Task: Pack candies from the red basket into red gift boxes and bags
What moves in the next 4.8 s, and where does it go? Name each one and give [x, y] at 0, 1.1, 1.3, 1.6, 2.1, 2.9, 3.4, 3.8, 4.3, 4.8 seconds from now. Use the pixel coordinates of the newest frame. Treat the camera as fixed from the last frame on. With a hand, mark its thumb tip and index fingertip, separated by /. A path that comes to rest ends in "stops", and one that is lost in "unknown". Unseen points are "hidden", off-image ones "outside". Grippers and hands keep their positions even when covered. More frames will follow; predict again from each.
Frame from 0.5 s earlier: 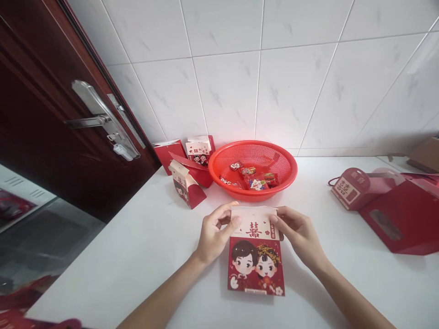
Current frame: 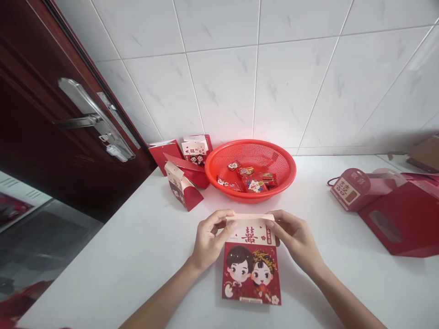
red and cream gift box with cartoon wedding couple: [251, 260] [249, 249] [248, 244] [246, 229] [292, 193] [354, 227] [412, 225] [434, 206] stops
left hand: [235, 222]/[235, 216] [237, 220]/[235, 233] [234, 220]/[233, 239] [231, 219]/[240, 236] [229, 224]/[243, 230] [244, 231]/[244, 236] [243, 233]/[243, 239] [242, 232]/[243, 240] [243, 232]/[243, 239] [234, 227]/[237, 234]
right hand: [267, 220]/[265, 225] [265, 217]/[262, 228] [263, 216]/[260, 228] [262, 215]/[259, 228] [312, 200]/[309, 209] [374, 223]/[370, 224] [426, 232]/outside [333, 235]/[330, 226] [353, 223]/[352, 217] [362, 216]/[367, 219]

